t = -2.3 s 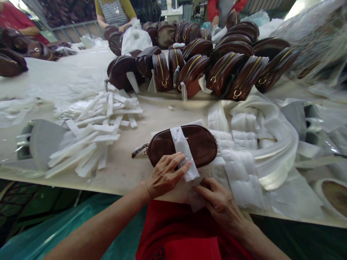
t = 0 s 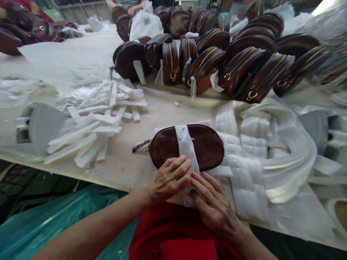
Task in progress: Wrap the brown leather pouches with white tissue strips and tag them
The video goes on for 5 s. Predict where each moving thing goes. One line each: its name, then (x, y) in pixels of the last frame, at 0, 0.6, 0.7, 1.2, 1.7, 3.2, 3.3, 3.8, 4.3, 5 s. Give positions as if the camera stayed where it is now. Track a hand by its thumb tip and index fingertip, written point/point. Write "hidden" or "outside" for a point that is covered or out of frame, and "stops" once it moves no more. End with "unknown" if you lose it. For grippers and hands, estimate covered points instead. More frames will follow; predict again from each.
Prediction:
white tissue strip: (188, 155) (188, 157) (189, 158) (190, 170) (192, 174) (185, 144) (185, 144) (187, 149) (190, 148) (192, 148)
left hand: (188, 177)/(192, 171) (187, 180)/(190, 180) (188, 179)/(190, 179) (189, 176)/(189, 179) (188, 178)/(188, 179) (191, 166)/(189, 157) (191, 165)/(189, 156) (190, 165)/(192, 157) stops
right hand: (201, 197)/(190, 196) (202, 200)/(190, 198) (204, 203)/(192, 201) (215, 227)/(196, 223) (219, 230)/(201, 227) (186, 141)/(189, 145) (186, 139)/(189, 142) (334, 142)/(332, 146) outside/(344, 163) unknown

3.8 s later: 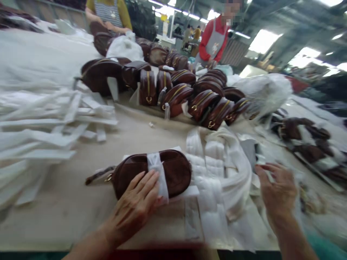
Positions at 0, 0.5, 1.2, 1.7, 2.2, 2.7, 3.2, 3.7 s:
piece of clear tape: hidden hidden hidden (202, 188) (154, 162) (154, 158) hidden hidden
left hand: (160, 195)/(163, 185) (161, 194)/(163, 185) (162, 195)/(163, 186) (160, 196)/(160, 186) (161, 197)/(160, 188) (160, 197)/(160, 189) (161, 198)/(158, 193) (161, 199)/(157, 193)
right hand: (258, 167)/(259, 169) (270, 173)/(266, 179) unknown

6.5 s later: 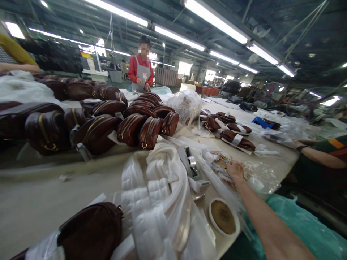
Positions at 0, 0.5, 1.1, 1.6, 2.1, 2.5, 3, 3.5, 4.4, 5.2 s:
brown hang tag with string: hidden (236, 147) outside outside outside hidden outside outside hidden hidden
right hand: (226, 160)/(228, 159) (233, 137)/(237, 142) (47, 236)/(83, 215) outside outside outside unknown

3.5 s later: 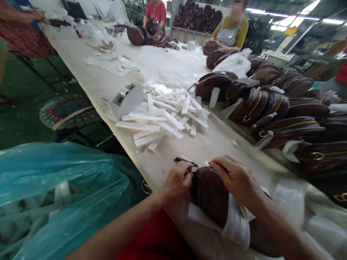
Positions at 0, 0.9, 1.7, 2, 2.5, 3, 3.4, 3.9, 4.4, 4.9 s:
left hand: (189, 174)/(194, 170) (188, 178)/(189, 175) (173, 175)/(176, 178) (171, 173)/(173, 177) (175, 168)/(174, 173) (184, 168)/(188, 168) (184, 173)/(186, 174) (182, 171)/(183, 175) (182, 172)/(182, 175) (183, 169)/(183, 172)
right hand: (212, 165)/(210, 169) (193, 165)/(195, 172) (191, 168)/(187, 170) (186, 170)/(184, 175) (189, 169)/(185, 173) (191, 168)/(187, 174) (191, 168)/(187, 172) stops

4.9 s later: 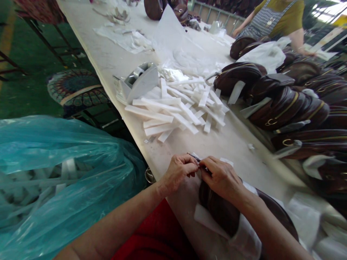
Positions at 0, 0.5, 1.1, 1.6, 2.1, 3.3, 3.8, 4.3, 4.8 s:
left hand: (197, 169)/(197, 172) (195, 168)/(193, 170) (194, 169)/(193, 172) (193, 169)/(192, 173) (193, 169)/(191, 174) (193, 169)/(191, 175) (194, 169)/(191, 175) (196, 163)/(194, 172) (198, 166)/(199, 165)
right hand: (204, 168)/(200, 169) (203, 169)/(198, 173) (201, 169)/(196, 172) (200, 170)/(195, 172) (199, 171)/(194, 174) (200, 170)/(195, 172) (201, 169)/(197, 170) stops

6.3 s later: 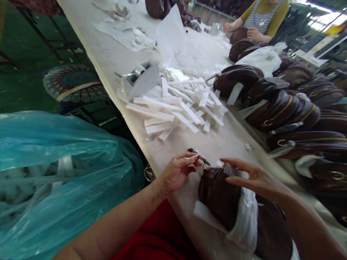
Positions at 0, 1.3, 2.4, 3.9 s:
brown leather pouch: (242, 212) (242, 212) (255, 229) hidden
white tissue strip: (245, 215) (245, 215) (250, 228) hidden
brown hang tag with string: (230, 170) (211, 156) (177, 151) hidden
left hand: (197, 160)/(199, 157) (222, 159)/(215, 148) (175, 155)/(169, 139) (298, 229)/(304, 233)
right hand: (225, 178)/(219, 161) (206, 163)/(211, 140) (259, 207)/(253, 204) unknown

